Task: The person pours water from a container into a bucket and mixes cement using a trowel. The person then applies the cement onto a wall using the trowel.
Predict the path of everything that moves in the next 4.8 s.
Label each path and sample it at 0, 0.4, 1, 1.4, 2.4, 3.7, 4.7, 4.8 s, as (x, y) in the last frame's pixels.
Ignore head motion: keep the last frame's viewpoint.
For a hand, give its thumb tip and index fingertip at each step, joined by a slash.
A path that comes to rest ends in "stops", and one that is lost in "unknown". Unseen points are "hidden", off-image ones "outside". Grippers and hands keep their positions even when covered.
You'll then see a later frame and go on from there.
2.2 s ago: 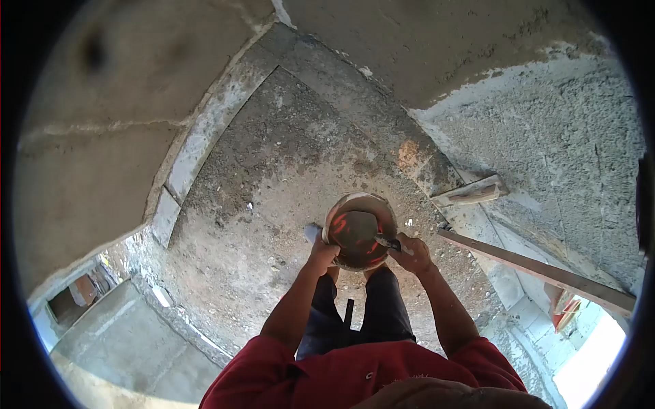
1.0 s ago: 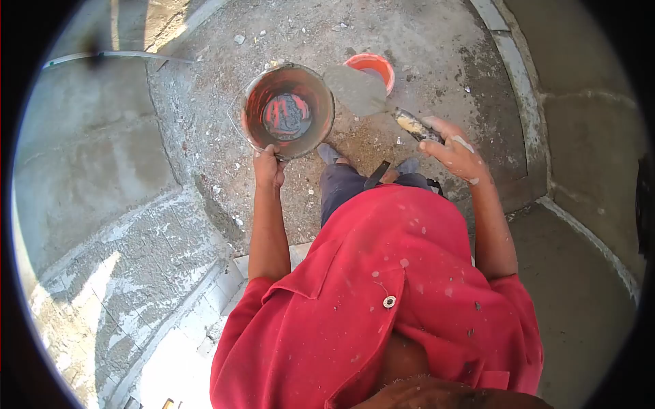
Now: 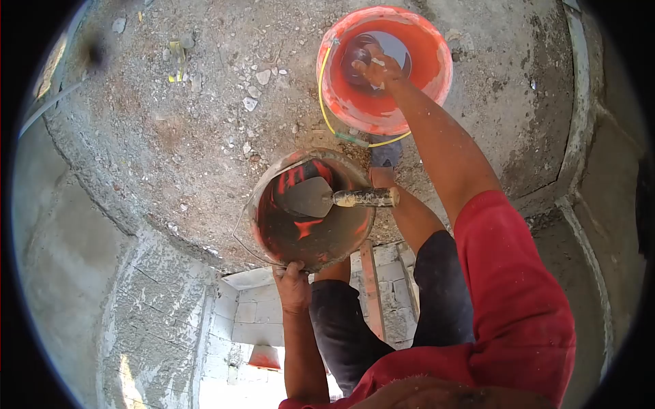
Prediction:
cement-stained mixing bucket: (310, 210) (307, 194) (314, 142) (324, 158) outside (616, 270) (553, 183) (553, 179)
masonry trowel: (334, 198) (328, 179) (340, 115) (361, 143) (467, 393) (608, 273) (487, 232) (500, 219)
clear plastic jug: (364, 58) (383, 52) (435, 299) (376, 364) hidden hidden hidden hidden
left hand: (299, 264)/(287, 243) (292, 251)/(283, 234) (285, 230)/(272, 196) (287, 258)/(272, 233) outside (631, 275)/(630, 267) (563, 175)/(561, 172) (564, 173)/(561, 169)
right hand: (355, 65)/(368, 41) (384, 65)/(397, 65) (455, 330)/(517, 298) (398, 377)/(436, 353) (470, 373)/(467, 361) (581, 340)/(579, 333) (487, 228)/(485, 231) (498, 218)/(497, 220)

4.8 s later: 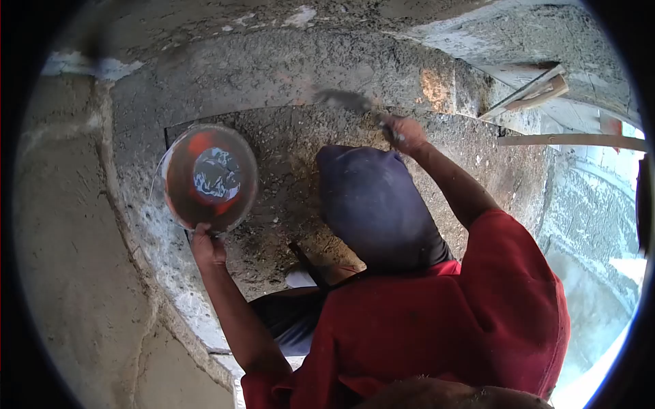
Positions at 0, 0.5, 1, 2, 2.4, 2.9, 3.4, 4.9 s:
cement-stained mixing bucket: (210, 178) (207, 185) (215, 181) (218, 182) (221, 175) (223, 172) (226, 166) (226, 166)
masonry trowel: (366, 108) (392, 101) (420, 75) (452, 91) (367, 64) (412, 73) (282, 53) (268, 73)
left hand: (205, 220)/(204, 211) (153, 216)/(171, 204) (156, 206)/(182, 202) (163, 213)/(184, 204) (164, 208)/(182, 196) (164, 208)/(186, 190) (170, 203)/(190, 189) (169, 208)/(188, 187)
right hand: (383, 130)/(381, 118) (390, 128)/(394, 126) (419, 93)/(419, 87) (444, 95)/(443, 99) (367, 90)/(371, 73) (423, 91)/(424, 86) (284, 54)/(294, 49) (279, 60)/(274, 60)

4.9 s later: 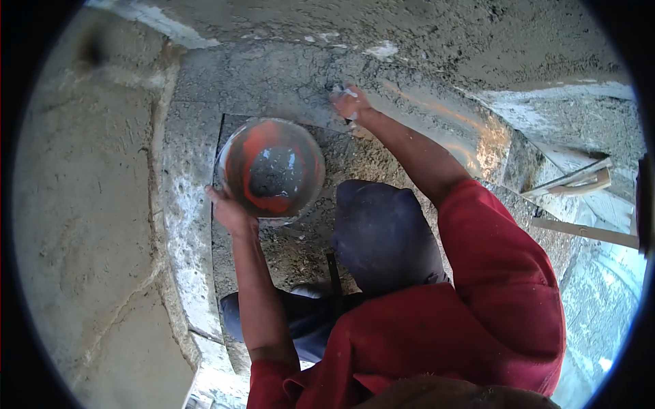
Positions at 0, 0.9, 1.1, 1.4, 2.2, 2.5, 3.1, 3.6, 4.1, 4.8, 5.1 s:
masonry trowel: (336, 93) (480, 142) (461, 119) (358, 92) (407, 127) (437, 151) (351, 86) (466, 156) (363, 132) (347, 98) (328, 74)
right hand: (349, 84)/(345, 83) (462, 154)/(464, 156) (438, 127)/(442, 129) (333, 113)/(355, 110) (392, 157)/(406, 144) (426, 179)/(428, 177) (360, 124)/(367, 113) (450, 165)/(453, 167) (388, 143)/(380, 131) (351, 110)/(349, 100) (333, 82)/(330, 71)

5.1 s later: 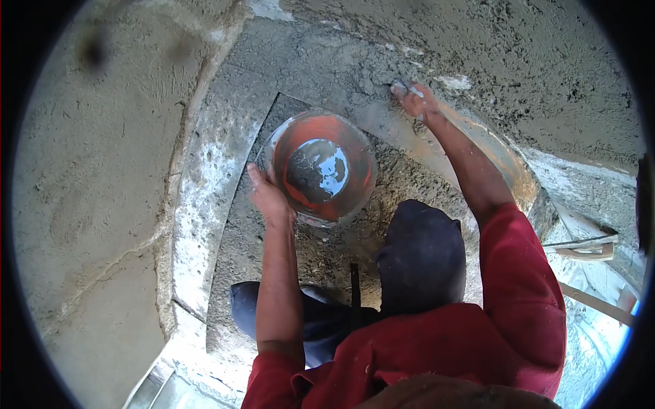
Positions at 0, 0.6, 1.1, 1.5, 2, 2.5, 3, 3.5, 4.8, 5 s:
cement-stained mixing bucket: (320, 168) (319, 163) (318, 171) (320, 167) (317, 169) (315, 166) (314, 171) (310, 182) stops
masonry trowel: (394, 86) (387, 106) (397, 124) (362, 77) (377, 76) (392, 75) (326, 127) (322, 185) (342, 157) (347, 185)
left hand: (247, 166)/(276, 159) (248, 158)/(273, 148) (245, 168)/(273, 163) (244, 167)/(271, 158) (245, 168)/(272, 159) (244, 164)/(266, 160) (245, 171)/(267, 167) (247, 184)/(269, 176) stops
right hand: (397, 96)/(397, 83) (407, 130)/(415, 119) (423, 146)/(424, 132) (360, 81)/(372, 79) (389, 87)/(401, 81) (419, 91)/(423, 81) (357, 120)/(351, 116) (340, 183)/(335, 173) (361, 156)/(357, 146) (358, 189)/(357, 172)

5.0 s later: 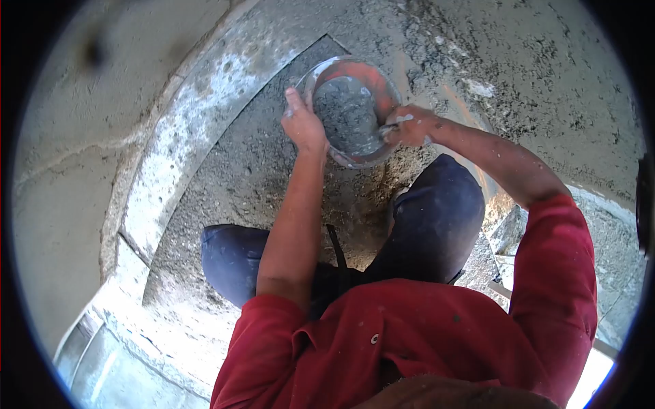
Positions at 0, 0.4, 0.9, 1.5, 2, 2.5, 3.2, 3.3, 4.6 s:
masonry trowel: (377, 130) (390, 117) (450, 156) (420, 125) (393, 78) (369, 50) (381, 23) (393, 27) (360, 10)
left hand: (286, 90)/(304, 89) (284, 88)/(304, 91) (284, 89)/(309, 92) (278, 95)/(309, 94) (278, 94)/(307, 95) (278, 94)/(310, 99) (277, 96)/(304, 109) stops
right hand: (389, 135)/(389, 122) (419, 125)/(412, 112) (466, 170)/(465, 165) (441, 134)/(439, 119) (405, 85)/(410, 75) (382, 58)/(392, 50) (392, 35)/(391, 43) (404, 44)/(404, 48) (373, 18)/(375, 8)

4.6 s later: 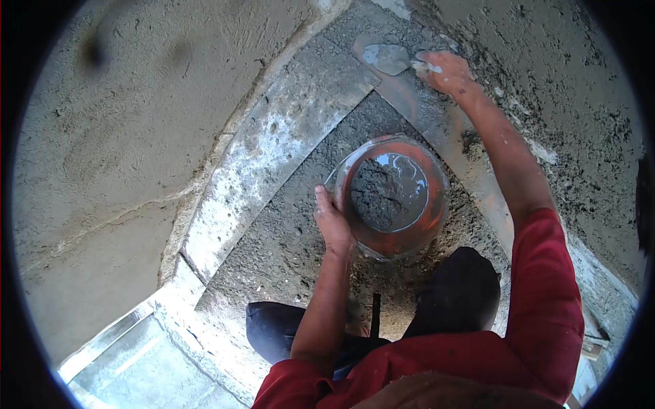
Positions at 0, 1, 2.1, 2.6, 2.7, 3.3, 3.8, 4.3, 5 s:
masonry trowel: (404, 62) (436, 116) (426, 172) (419, 190) (428, 196) (488, 193) (495, 212) (517, 163) (424, 173)
left hand: (313, 189)/(341, 199) (312, 188)/(345, 188) (319, 178)/(347, 172) (317, 188)/(340, 179) (317, 186)/(341, 177) (316, 187)/(349, 173) (319, 189)/(351, 177) (320, 191)/(350, 177) (326, 193)/(350, 185)
right hand: (420, 73)/(421, 57) (450, 128)/(455, 113) (465, 186)/(454, 170) (449, 207)/(446, 188) (449, 209)/(447, 193) (497, 217)/(503, 202) (511, 224)/(509, 208) (516, 167)/(524, 160) (445, 187)/(439, 172)

